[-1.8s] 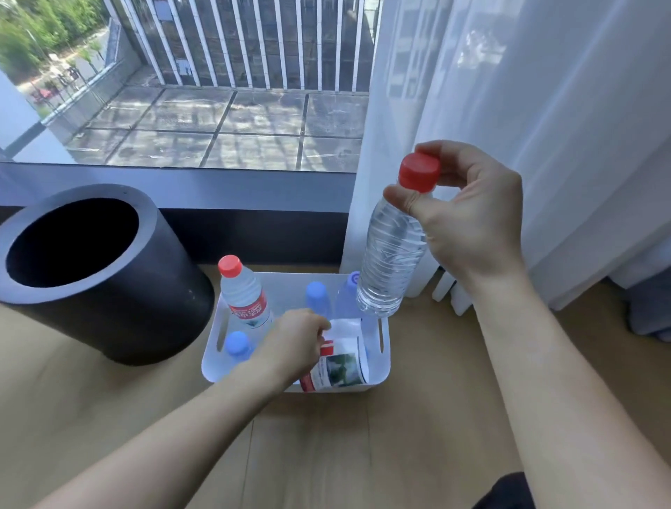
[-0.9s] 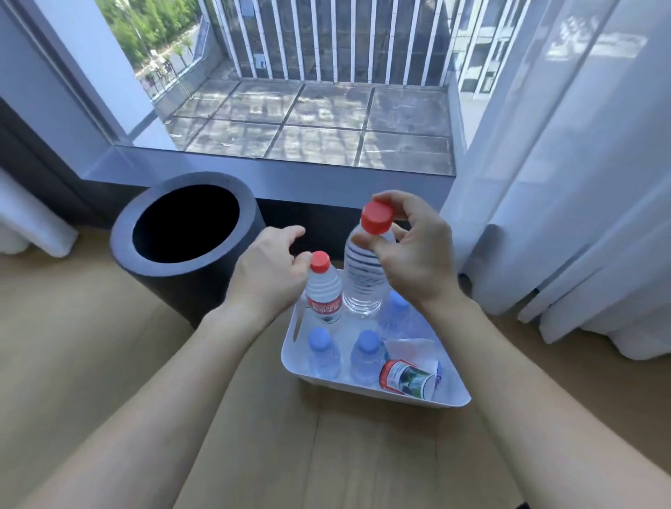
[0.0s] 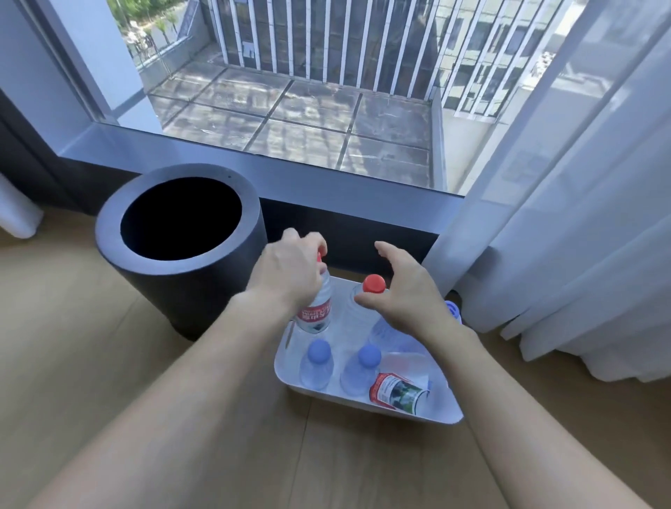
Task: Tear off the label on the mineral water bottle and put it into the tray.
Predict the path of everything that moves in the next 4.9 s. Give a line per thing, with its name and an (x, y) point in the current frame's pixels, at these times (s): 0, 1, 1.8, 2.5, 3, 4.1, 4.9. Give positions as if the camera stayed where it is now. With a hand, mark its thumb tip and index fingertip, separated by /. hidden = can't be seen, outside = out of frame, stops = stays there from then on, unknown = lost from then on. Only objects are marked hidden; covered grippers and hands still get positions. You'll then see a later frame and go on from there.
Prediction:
clear water bottle with red cap: (315, 297) (435, 205) (400, 201) (359, 224) (355, 229) (338, 292) (363, 272)
red and white bottle label: (315, 313) (426, 208) (399, 190) (360, 225) (392, 215) (335, 292) (340, 258)
left hand: (324, 257)/(321, 245) (433, 220)/(416, 218) (416, 195)/(409, 192) (337, 95)/(337, 59) (264, 172)/(270, 152) (315, 315)/(319, 259) (332, 190)/(325, 200)
right hand: (358, 293)/(376, 236) (415, 306)/(387, 252) (368, 276)/(413, 237) (373, 315)/(387, 256) (387, 330)/(359, 278) (363, 351)/(357, 269) (389, 330)/(391, 241)

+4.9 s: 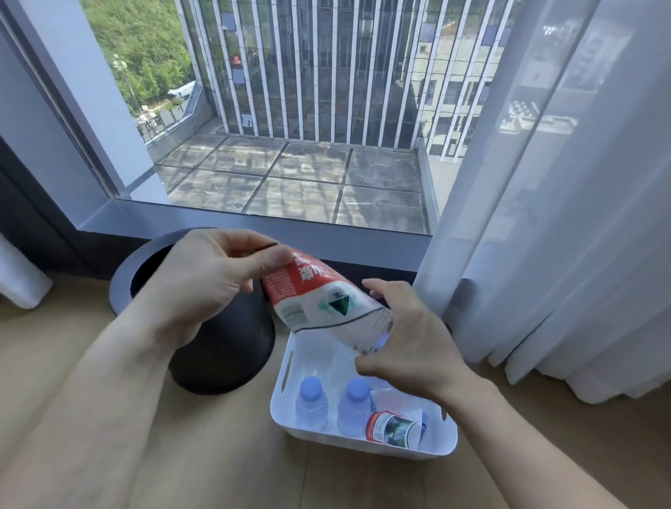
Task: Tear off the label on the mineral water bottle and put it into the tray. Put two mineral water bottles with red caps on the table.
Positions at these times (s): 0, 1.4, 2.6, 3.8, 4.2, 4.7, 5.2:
clear water bottle with red cap: hidden (366, 349) (366, 349) (351, 343) (352, 346) (347, 294) hidden
clear water bottle with red cap: (341, 310) (515, 240) (405, 282) (312, 338) (313, 341) (281, 277) hidden
red and white bottle label: (320, 299) (384, 333) (416, 417) stops
left hand: (296, 245)/(292, 253) (406, 395)/(411, 397) (429, 272)/(414, 235) (320, 334)/(312, 308) (323, 330)/(315, 314) (283, 256)/(268, 247) unknown
right hand: (361, 358)/(357, 281) (452, 320)/(474, 262) (404, 349)/(409, 292) (344, 341)/(350, 303) (347, 334)/(357, 321) (355, 285)/(361, 263) unknown

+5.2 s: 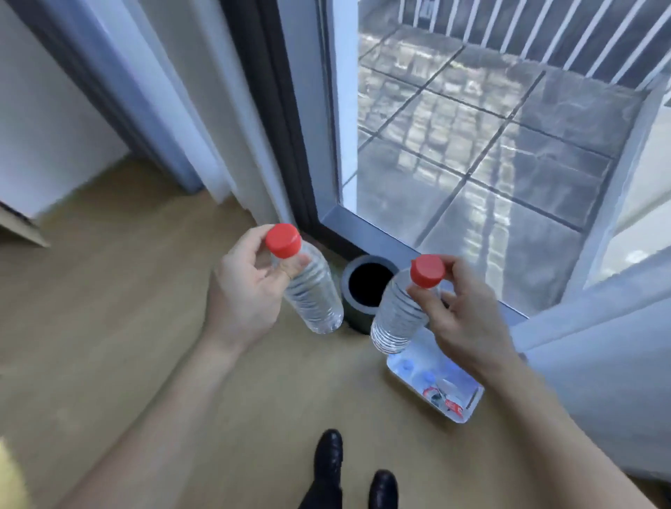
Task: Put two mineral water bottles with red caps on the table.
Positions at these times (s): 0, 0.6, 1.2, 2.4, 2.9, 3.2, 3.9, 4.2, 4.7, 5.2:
clear water bottle with red cap: (404, 307) hidden hidden hidden hidden hidden hidden outside outside outside
clear water bottle with red cap: (308, 283) outside outside hidden hidden hidden hidden outside outside outside

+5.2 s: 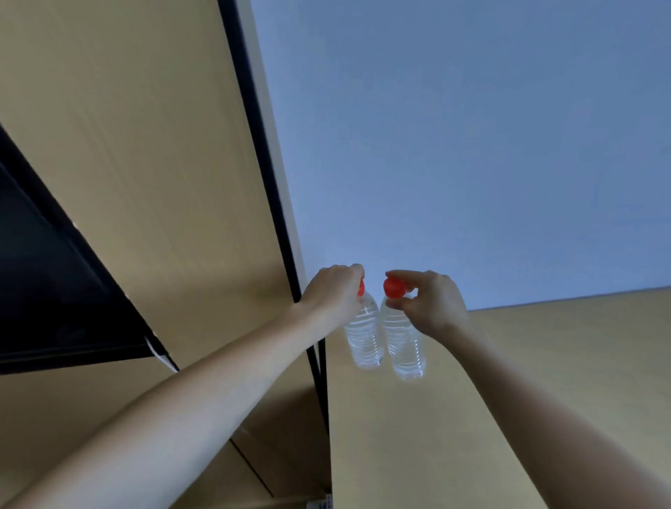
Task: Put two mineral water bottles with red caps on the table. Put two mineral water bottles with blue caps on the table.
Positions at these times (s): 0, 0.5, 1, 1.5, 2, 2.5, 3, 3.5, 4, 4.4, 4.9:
clear water bottle with red cap: (402, 332) (367, 298) (365, 304) (366, 297) stops
clear water bottle with red cap: (362, 327) (340, 308) (338, 313) (332, 296) stops
left hand: (357, 291)/(356, 280) (332, 270)/(337, 265) (330, 275)/(330, 258) (355, 306)/(357, 305) outside unknown
right hand: (389, 299)/(386, 273) (364, 274)/(361, 254) (362, 276)/(358, 261) (390, 306)/(388, 302) outside unknown

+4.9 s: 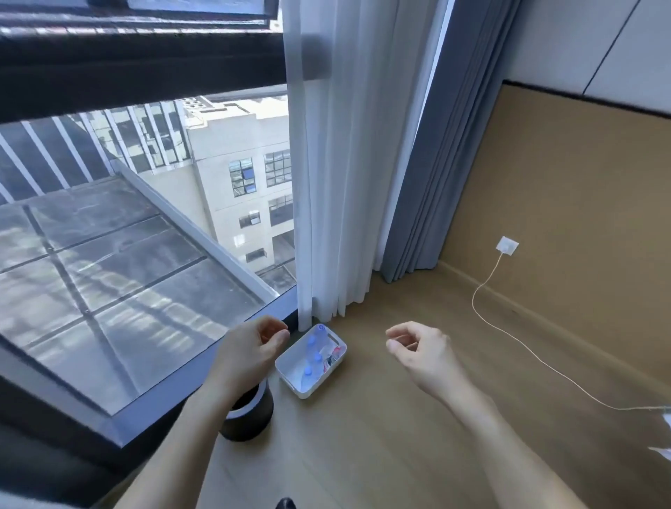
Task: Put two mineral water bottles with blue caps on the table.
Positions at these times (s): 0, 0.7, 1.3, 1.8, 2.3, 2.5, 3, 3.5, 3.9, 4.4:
small water bottle with blue cap: (307, 378) (307, 378) (307, 378) (302, 374) (294, 346) (283, 319) (284, 280) outside hidden hidden
small water bottle with blue cap: (316, 364) (316, 364) (316, 364) (313, 363) (302, 330) (301, 295) (287, 237) outside hidden hidden
left hand: (284, 335)/(290, 337) (291, 276)/(294, 279) (303, 350)/(303, 353) (308, 370)/(302, 368) (295, 339)/(288, 342) (284, 313)/(278, 315) (271, 266)/(267, 269) outside unknown
right hand: (388, 344)/(384, 342) (338, 271)/(333, 274) (322, 326)/(319, 325) (312, 360)/(313, 357) (302, 324)/(302, 321) (302, 286)/(304, 284) (281, 222)/(278, 220) outside unknown

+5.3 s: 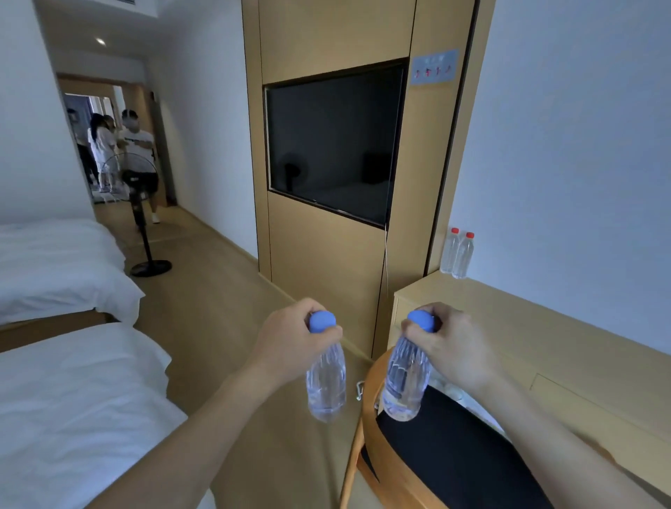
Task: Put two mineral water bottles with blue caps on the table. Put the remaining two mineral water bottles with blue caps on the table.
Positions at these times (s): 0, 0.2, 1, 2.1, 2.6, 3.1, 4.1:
small water bottle with blue cap: (325, 369) (325, 324) (294, 238) (398, 229) (431, 240) (439, 249) (432, 230)
small water bottle with blue cap: (409, 367) (385, 332) (317, 245) (409, 231) (442, 243) (448, 249) (439, 233)
left hand: (338, 327)/(327, 327) (336, 290)/(329, 290) (300, 219)/(297, 219) (407, 219)/(405, 218) (438, 232)/(439, 233) (442, 243)/(445, 244) (435, 235)/(436, 232)
right hand: (404, 322)/(410, 324) (378, 295)/(382, 297) (313, 223)/(313, 225) (413, 221)/(415, 222) (448, 239)/(452, 241) (453, 248)/(456, 250) (454, 239)/(455, 242)

